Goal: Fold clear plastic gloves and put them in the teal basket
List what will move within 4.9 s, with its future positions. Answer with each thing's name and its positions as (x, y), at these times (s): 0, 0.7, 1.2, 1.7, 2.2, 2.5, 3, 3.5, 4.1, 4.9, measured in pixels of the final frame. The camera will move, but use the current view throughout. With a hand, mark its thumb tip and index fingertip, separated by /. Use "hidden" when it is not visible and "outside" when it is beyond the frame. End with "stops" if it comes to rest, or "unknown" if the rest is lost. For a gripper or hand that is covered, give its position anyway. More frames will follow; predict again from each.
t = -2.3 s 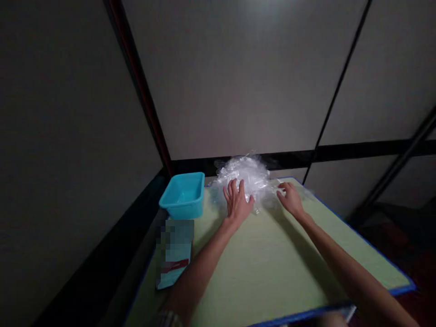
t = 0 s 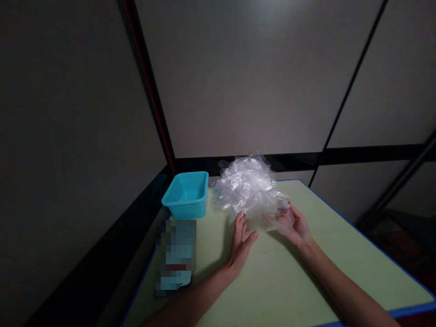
clear plastic glove: (268, 216) (273, 232) (276, 240) (277, 242) (280, 247) (281, 252) (285, 250) (285, 249) (287, 253) (288, 264)
left hand: (255, 229)/(242, 211) (260, 238)/(252, 220) (252, 253)/(259, 217) (252, 252)/(253, 215) (252, 250)/(261, 225) (261, 258)/(272, 242) (274, 276)/(278, 247) unknown
right hand: (287, 202)/(276, 210) (299, 197)/(284, 207) (284, 220)/(280, 198) (292, 208)/(293, 202) (279, 223)/(272, 207) (288, 217)/(280, 203) (296, 209)/(297, 208) (310, 235)/(301, 221) (301, 214)/(306, 219) (290, 211)/(282, 207)

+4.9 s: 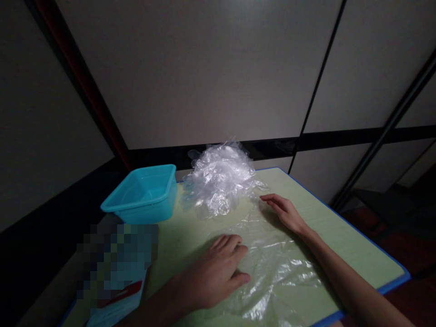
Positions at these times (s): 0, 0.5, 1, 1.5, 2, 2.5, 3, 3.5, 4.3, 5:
clear plastic glove: (267, 265) (266, 268) (258, 268) (255, 270) (255, 264) (257, 265) (270, 269) (269, 267) (251, 259) (254, 260)
left hand: (250, 280)/(252, 263) (270, 236)/(260, 216) (245, 251)/(237, 226) unknown
right hand: (269, 203)/(260, 199) (260, 224)/(249, 210) (256, 229)/(249, 210) (276, 239)/(270, 213) (282, 250)/(277, 223) (306, 243)/(302, 219) (284, 255)/(277, 227) (283, 257)/(278, 228) (260, 292)/(254, 246) (275, 311)/(268, 256)

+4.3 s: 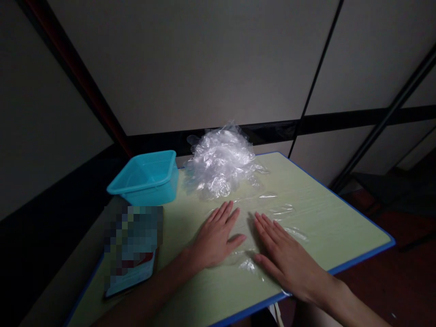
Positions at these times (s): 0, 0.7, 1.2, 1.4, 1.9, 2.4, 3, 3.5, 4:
left hand: (245, 237)/(241, 211) (247, 234)/(239, 206) (267, 252)/(260, 221) (244, 249)/(242, 219) (221, 245)/(223, 214) (219, 267)/(234, 247) (221, 287)/(229, 251) (211, 266)/(216, 236) (284, 292)/(261, 244)
right hand: (258, 258)/(253, 221) (271, 273)/(265, 229) (271, 275)/(264, 230) unknown

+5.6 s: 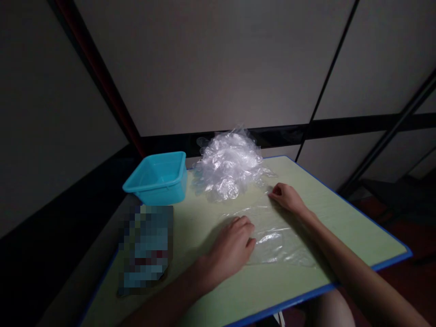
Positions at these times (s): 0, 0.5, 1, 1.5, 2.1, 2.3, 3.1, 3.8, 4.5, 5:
clear plastic glove: (268, 234) (268, 234) (269, 237) (269, 234) (268, 238) (269, 238) (271, 257) (273, 260) (266, 258) (269, 260)
left hand: (253, 239)/(258, 238) (243, 212)/(248, 206) (255, 223)/(264, 207) (250, 216)/(258, 203) (254, 225)/(261, 224) (257, 229)/(264, 229) (271, 258)/(279, 256) (268, 246)/(281, 242) (245, 204)/(252, 206) (247, 205)/(260, 212)
right hand: (270, 194)/(273, 195) (273, 197)/(277, 198) (270, 208)/(272, 207) (277, 203)/(276, 204) (276, 200)/(267, 202) (274, 201)/(263, 199) (268, 208)/(254, 198) (260, 209)/(247, 204) (270, 188)/(267, 191) (273, 204)/(281, 218)

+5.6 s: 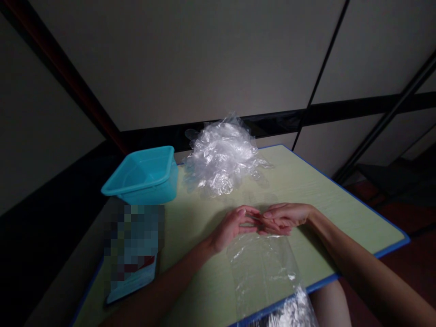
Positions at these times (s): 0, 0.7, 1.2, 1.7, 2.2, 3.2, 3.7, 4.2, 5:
clear plastic glove: (266, 263) (267, 267) (267, 272) (265, 267) (264, 265) (259, 212) (250, 222) (255, 222) (256, 219)
left hand: (245, 209)/(259, 214) (201, 187)/(221, 193) (235, 206)/(250, 217) (228, 198)/(245, 209) (232, 205)/(252, 219) (243, 213)/(252, 219) (239, 220)/(246, 220) (237, 220)/(226, 198) (234, 218)/(238, 203)
right hand: (264, 216)/(278, 229) (313, 189)/(325, 210) (265, 217)/(279, 236) (277, 204)/(285, 222) (306, 307)/(278, 276) (277, 207)/(272, 203) (273, 221)/(272, 205) (278, 213)/(279, 194) (279, 204)/(270, 193)

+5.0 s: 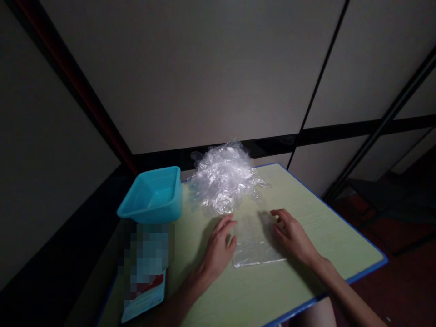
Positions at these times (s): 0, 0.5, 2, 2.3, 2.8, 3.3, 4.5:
clear plastic glove: (256, 240) (258, 239) (254, 239) (254, 237) (260, 247) (264, 254) (260, 253)
left hand: (237, 238)/(240, 225) (252, 257)/(250, 228) (249, 279)/(254, 249) (239, 257)/(248, 251) (249, 214)/(246, 219) (259, 230)/(263, 218) (262, 262)/(250, 223)
right hand: (276, 225)/(268, 214) (268, 245)/(264, 220) (286, 256)/(279, 258) (284, 245)/(275, 243) (283, 252)/(289, 253) (287, 238)/(280, 233) (264, 236)/(260, 214)

